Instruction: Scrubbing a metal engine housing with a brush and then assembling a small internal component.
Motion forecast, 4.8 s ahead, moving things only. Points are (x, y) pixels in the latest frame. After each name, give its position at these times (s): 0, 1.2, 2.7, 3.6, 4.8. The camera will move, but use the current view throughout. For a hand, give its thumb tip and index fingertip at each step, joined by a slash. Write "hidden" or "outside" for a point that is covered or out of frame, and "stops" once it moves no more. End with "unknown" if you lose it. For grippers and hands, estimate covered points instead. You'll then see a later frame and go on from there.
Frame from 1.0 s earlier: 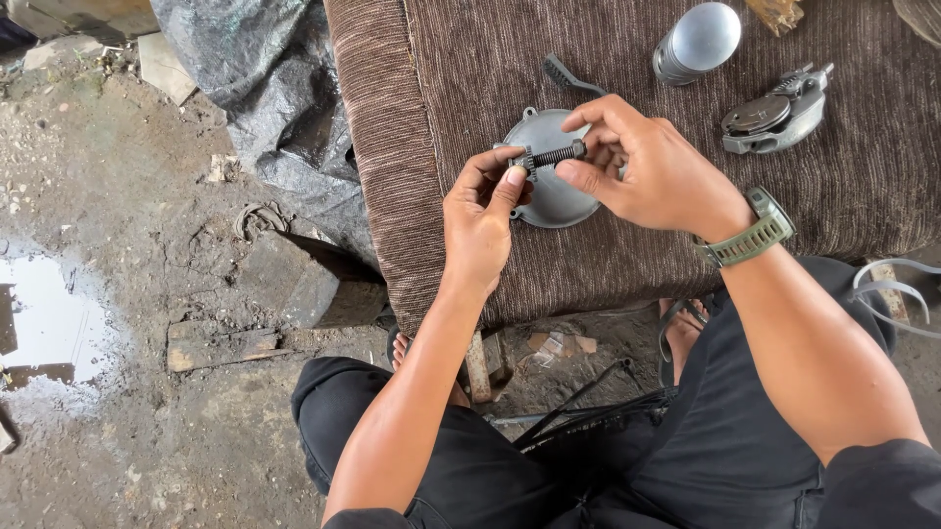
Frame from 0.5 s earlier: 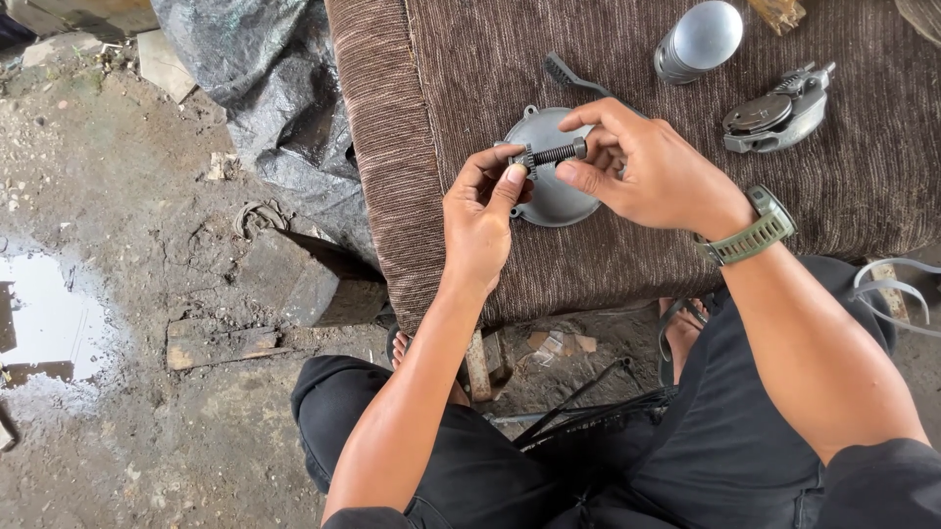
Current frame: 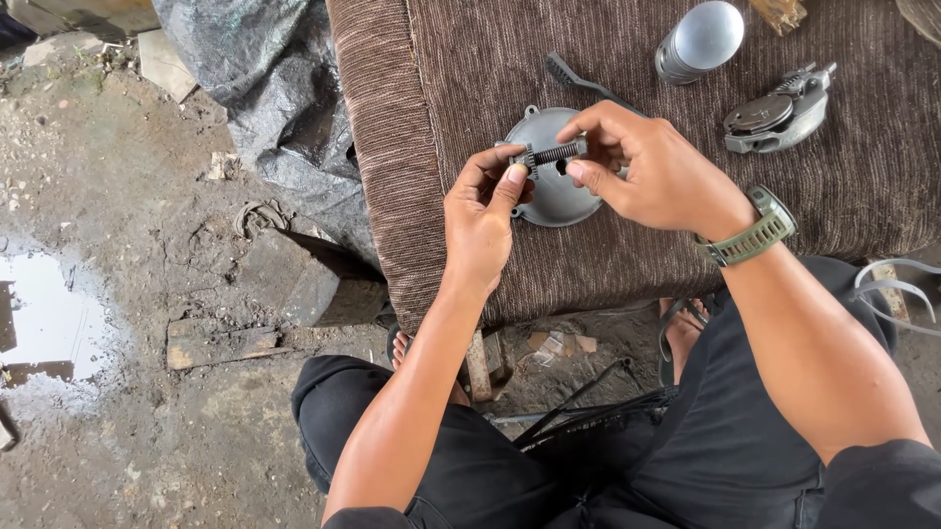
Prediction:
left hand: (518, 167)/(521, 147) (516, 167)/(519, 148) (504, 160)/(527, 192) (522, 170)/(528, 153) (520, 165)/(535, 167)

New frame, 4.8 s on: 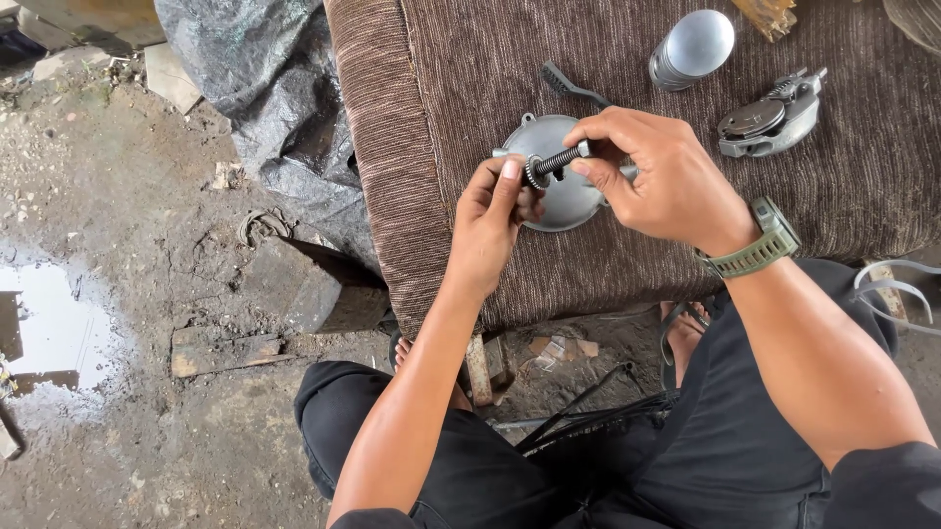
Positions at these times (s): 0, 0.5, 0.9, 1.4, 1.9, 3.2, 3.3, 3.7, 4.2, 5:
round gray metal housing: (554, 178) (554, 178) (556, 174) (553, 166) (562, 163) (545, 168) (544, 169) (527, 169) (517, 174) (536, 172)
threaded shaft with gear: (548, 165) (538, 158) (525, 151) (525, 170) (517, 172) (509, 173) (511, 179) (501, 185) (516, 182) (538, 178)
small metal nut: (584, 148) (606, 130) (638, 170) (644, 152) (641, 136) (593, 149) (583, 151) (553, 162) (498, 191) (561, 167)
left hand: (516, 170)/(530, 173) (503, 165)/(524, 176) (488, 164)/(495, 157) (496, 181)/(497, 168) (491, 185)/(491, 174) (495, 185)/(488, 169) (510, 191)/(500, 173) (492, 185)/(491, 173) (503, 204)/(505, 198) (514, 214)/(509, 183)
right hand: (574, 164)/(568, 143) (594, 146)/(590, 127) (632, 186)/(637, 166) (628, 167)/(644, 151) (623, 146)/(650, 129) (595, 145)/(604, 149) (589, 151)/(593, 151) (531, 179)/(538, 157) (494, 209)/(471, 185) (566, 182)/(546, 156)

